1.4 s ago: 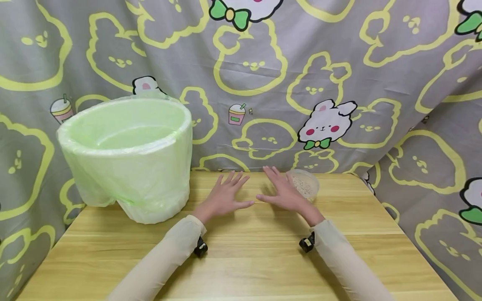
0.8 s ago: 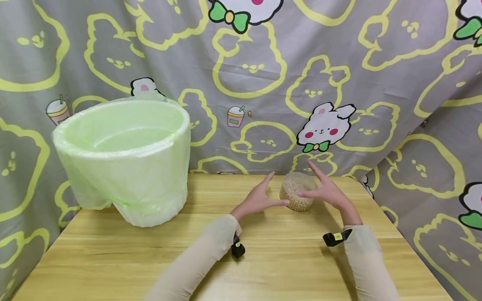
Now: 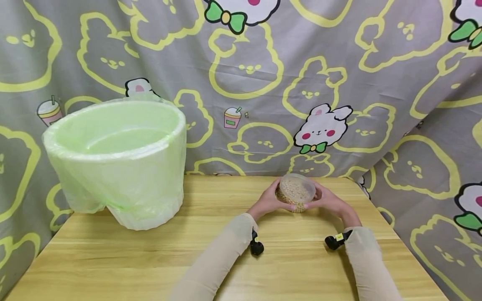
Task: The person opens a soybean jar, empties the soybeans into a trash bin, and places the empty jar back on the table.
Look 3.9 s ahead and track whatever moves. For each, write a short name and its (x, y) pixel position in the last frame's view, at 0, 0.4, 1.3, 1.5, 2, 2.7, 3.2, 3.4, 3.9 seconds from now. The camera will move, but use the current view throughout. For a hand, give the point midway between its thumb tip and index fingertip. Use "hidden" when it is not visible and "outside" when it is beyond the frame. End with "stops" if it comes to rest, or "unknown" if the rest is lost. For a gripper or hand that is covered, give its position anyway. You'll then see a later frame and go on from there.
clear plastic soybean jar: (295, 194) (294, 193) (252, 168) (248, 166) (243, 169) (247, 171) (242, 175) (243, 174) (247, 167)
round clear plastic lid: (297, 187) (295, 186) (254, 161) (249, 160) (245, 163) (248, 164) (243, 168) (244, 166) (247, 160)
left hand: (292, 193) (290, 191) (247, 167) (242, 165) (237, 168) (239, 166) (239, 165) (239, 165) (242, 158)
right hand: (305, 193) (304, 191) (262, 168) (257, 166) (250, 170) (251, 171) (247, 174) (248, 173) (250, 166)

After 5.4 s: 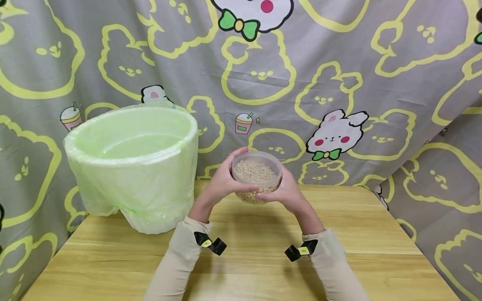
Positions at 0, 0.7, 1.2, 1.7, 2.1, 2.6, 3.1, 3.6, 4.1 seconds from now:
clear plastic soybean jar: (256, 178) (269, 172) (287, 162) stops
round clear plastic lid: (257, 170) (244, 157) (238, 156) (246, 178) (244, 192) (242, 200) (246, 203) stops
left hand: (252, 167) (239, 156) (233, 155) (243, 175) (243, 188) (241, 195) (241, 201) (242, 202) (244, 177)
right hand: (260, 176) (270, 169) (291, 160) (295, 159) (294, 159) stops

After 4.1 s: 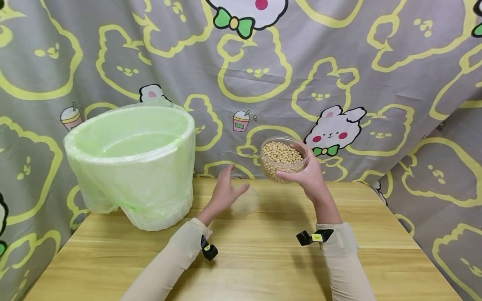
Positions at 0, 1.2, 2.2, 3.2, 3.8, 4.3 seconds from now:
clear plastic soybean jar: (283, 160) (268, 149) (205, 104) (187, 101) (184, 99) (181, 99)
left hand: (242, 174) (181, 134) stops
right hand: (288, 158) (271, 146) (206, 101) (188, 97) (185, 98) (182, 97)

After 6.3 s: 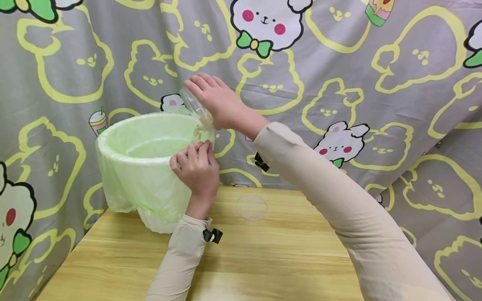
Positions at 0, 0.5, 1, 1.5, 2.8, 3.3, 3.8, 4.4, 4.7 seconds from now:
clear plastic soybean jar: (198, 106) (194, 111) (189, 116) (186, 114) (191, 115) (205, 112) (237, 118) (278, 149) (286, 165)
right hand: (200, 100) (194, 102) (190, 108) (187, 105) (193, 101) (207, 113) (242, 118) (281, 148) (289, 164)

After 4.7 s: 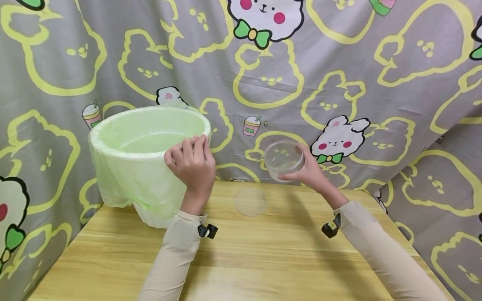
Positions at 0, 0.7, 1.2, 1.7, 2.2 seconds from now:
clear plastic soybean jar: (285, 161) (288, 188) (286, 195) stops
right hand: (287, 160) (291, 183) (290, 190) (290, 192) (291, 195)

